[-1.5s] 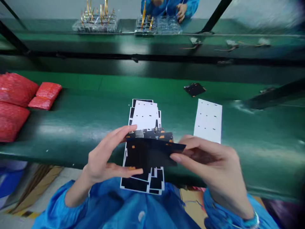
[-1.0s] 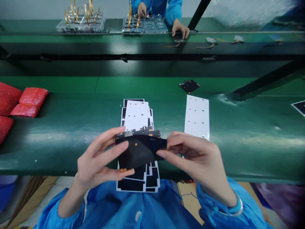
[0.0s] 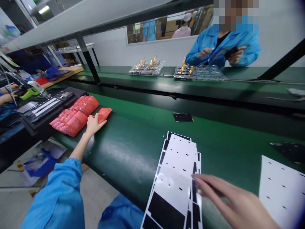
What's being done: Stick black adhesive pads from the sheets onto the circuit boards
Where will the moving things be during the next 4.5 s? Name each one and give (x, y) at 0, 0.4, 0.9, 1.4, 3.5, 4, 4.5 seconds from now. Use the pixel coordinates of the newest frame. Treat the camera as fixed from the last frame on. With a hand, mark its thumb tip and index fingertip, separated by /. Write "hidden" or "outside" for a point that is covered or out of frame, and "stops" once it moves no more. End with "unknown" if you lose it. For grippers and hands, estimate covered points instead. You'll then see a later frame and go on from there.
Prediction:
red bubble wrap bag: (103, 115) (158, 145) (167, 154) (180, 153) outside (36, 135) (36, 135)
red bubble wrap bag: hidden hidden hidden hidden (76, 125) (77, 124) (145, 147)
left hand: (106, 121)/(101, 115) (152, 157)/(151, 139) (160, 150)/(165, 150) (164, 169)/(168, 160) (45, 113)/(43, 110) (77, 132)/(73, 130) (145, 168)/(150, 167)

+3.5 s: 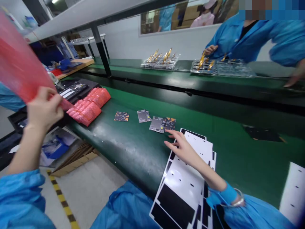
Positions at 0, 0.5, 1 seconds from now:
red bubble wrap bag: (21, 64) (55, 121) (55, 121)
red bubble wrap bag: (91, 114) (91, 114) (162, 139)
left hand: (64, 101)/(62, 98) (90, 122)/(86, 119) (159, 159)/(164, 159)
right hand: (165, 141)/(163, 132) (159, 147)/(156, 139) (160, 135)/(151, 132)

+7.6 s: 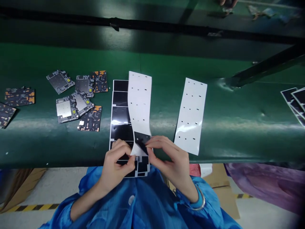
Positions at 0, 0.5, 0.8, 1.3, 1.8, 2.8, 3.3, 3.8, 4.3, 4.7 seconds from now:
white pad backing sheet: (140, 113) (148, 115) (168, 115) (166, 117) stops
black adhesive pad: (144, 142) (230, 123) (232, 118) (118, 139) (143, 130) (163, 123) (116, 150) (134, 149) (132, 151) hidden
circuit board: (66, 109) (66, 109) (66, 109) (66, 109) (63, 112) (46, 123) hidden hidden hidden (126, 120)
left hand: (132, 153)/(129, 162) (145, 154)/(140, 135) (181, 157)/(177, 129) (106, 143)/(130, 151) (70, 118)/(65, 114) (59, 130)/(37, 116) (129, 171)/(94, 115) (128, 174)/(96, 118) (125, 172)/(95, 116) (124, 158)/(128, 143)
right hand: (149, 147)/(147, 151) (255, 134)/(249, 138) (253, 135)/(248, 137) (139, 139)/(142, 129) (167, 130)/(161, 130) (170, 129)/(177, 127) (148, 141)/(155, 146) (161, 145)/(168, 147) (160, 146)/(168, 149) (157, 138)/(160, 142)

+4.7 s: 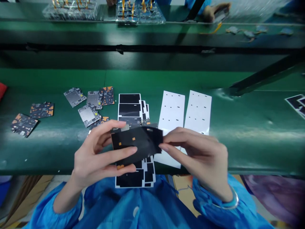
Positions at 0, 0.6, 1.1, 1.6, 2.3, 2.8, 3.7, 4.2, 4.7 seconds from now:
black adhesive pad: (137, 144) (136, 68) stops
circuit board: (133, 129) (136, 68) stops
sheet of black adhesive pads: (130, 135) (131, 138) (135, 142) (137, 144) (132, 144) stops
black adhesive pad: (130, 99) (130, 99) (137, 103) (143, 105) (136, 120) (153, 115) (157, 120) (138, 137) (139, 137)
circuit board: (94, 99) (94, 99) (94, 99) (94, 99) (94, 99) (81, 100) (82, 114) (127, 119) (128, 118)
black adhesive pad: (130, 110) (130, 110) (136, 118) (141, 133) (135, 128) (131, 126) (131, 126) hidden hidden
black adhesive pad: (128, 127) (128, 127) (136, 136) (137, 146) (132, 142) (132, 142) (132, 142) hidden hidden
left hand: (131, 163)/(135, 149) (123, 100)/(116, 99) (131, 128)/(130, 131) (134, 130)/(131, 127) (124, 125)/(122, 117) (80, 107)/(83, 106) (81, 121)/(73, 103) (121, 152)/(119, 130) (124, 159)/(91, 118)
right hand: (160, 145)/(162, 149) (131, 137)/(133, 112) (139, 128)/(133, 121) (152, 118)/(149, 122) (149, 122)/(153, 126) (164, 123)/(167, 123) (163, 125)/(169, 127) (152, 134)/(158, 136) (156, 142)/(165, 147)

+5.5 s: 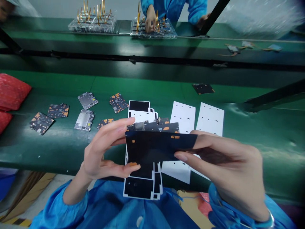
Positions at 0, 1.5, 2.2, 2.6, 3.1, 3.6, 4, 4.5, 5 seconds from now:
sheet of black adhesive pads: (140, 162) (139, 152) (146, 153) (141, 151) stops
black adhesive pad: (158, 146) (155, 85) stops
circuit board: (152, 128) (155, 85) stops
black adhesive pad: hidden (141, 132) (153, 135) (136, 137) (144, 131) (159, 132) (160, 145) (144, 160) (145, 158)
circuit board: (105, 123) (105, 123) (105, 123) (105, 123) (105, 130) (106, 133) (114, 138) (132, 144) hidden
black adhesive pad: hidden (141, 150) (147, 153) (140, 149) stops
left hand: (136, 164)/(122, 127) (137, 144)/(134, 146) (137, 145)/(131, 143) (137, 147)/(139, 143) (114, 140)/(111, 129) (99, 141)/(103, 125) (109, 148)/(109, 132) (139, 172)/(116, 135) (141, 175)/(119, 134)
right hand: (173, 152)/(188, 159) (140, 153)/(139, 132) (164, 134)/(163, 138) (149, 142)/(146, 135) (159, 134)/(157, 136) (175, 134)/(174, 134) (175, 141)/(180, 141) (164, 151)/(170, 151) (166, 151)/(172, 154)

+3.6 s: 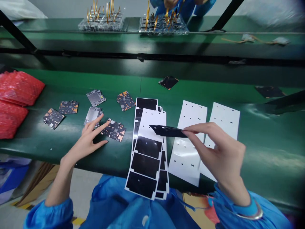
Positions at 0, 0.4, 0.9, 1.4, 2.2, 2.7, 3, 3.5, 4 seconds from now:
sheet of black adhesive pads: (148, 149) (148, 149) (148, 149) (148, 149) (148, 149) (148, 149) (144, 147) (150, 139) (150, 146)
black adhesive pad: (169, 131) (170, 143) (155, 157) (157, 155) (162, 153) (162, 143) (152, 81) stops
circuit board: (113, 130) (123, 135) hidden hidden hidden (162, 138) (152, 81) stops
black adhesive pad: (148, 147) (148, 147) (148, 147) (148, 147) (148, 147) (148, 147) (148, 147) (153, 132) (155, 139)
left hand: (106, 138)/(110, 122) (116, 144)/(117, 129) (147, 170)/(127, 130) (150, 173)/(130, 130) (151, 174)/(132, 132) (147, 155)/(150, 147) (146, 102)/(141, 83) (143, 145)/(143, 148) (147, 153)/(146, 149)
right hand: (185, 133)/(184, 134) (186, 140)/(191, 141) (174, 150)/(181, 151) (176, 150)/(184, 153) (180, 151)/(191, 154) (176, 137)/(179, 141) (142, 160)/(146, 127) (150, 145)/(149, 127) (162, 145)/(159, 149)

